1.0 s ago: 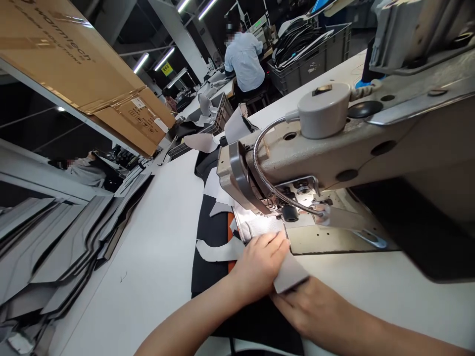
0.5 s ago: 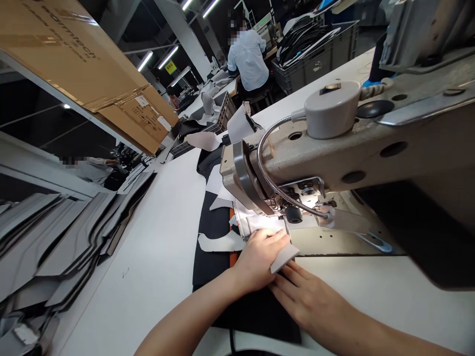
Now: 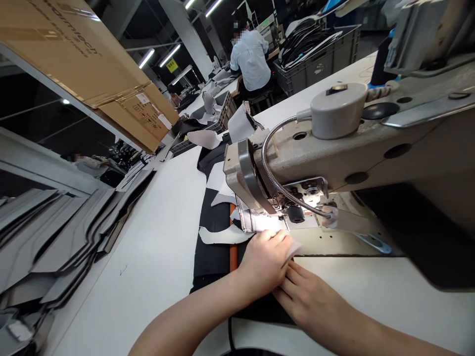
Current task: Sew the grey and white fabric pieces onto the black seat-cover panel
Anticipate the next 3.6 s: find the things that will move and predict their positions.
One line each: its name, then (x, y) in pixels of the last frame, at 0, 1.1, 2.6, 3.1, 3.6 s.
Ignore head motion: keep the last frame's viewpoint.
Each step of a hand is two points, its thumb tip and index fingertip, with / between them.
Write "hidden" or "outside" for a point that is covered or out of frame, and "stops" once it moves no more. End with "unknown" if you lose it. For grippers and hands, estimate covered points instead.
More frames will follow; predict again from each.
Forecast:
black seat-cover panel with orange stripe: (222, 254) (222, 240) (224, 208) (225, 211) (227, 213)
grey fabric piece: (287, 246) (276, 234) hidden hidden hidden
left hand: (288, 254)/(289, 247) (277, 244)/(284, 243) (273, 215)/(272, 212) unknown
right hand: (282, 296)/(268, 283) (272, 290)/(261, 274) (264, 247)/(260, 238) unknown

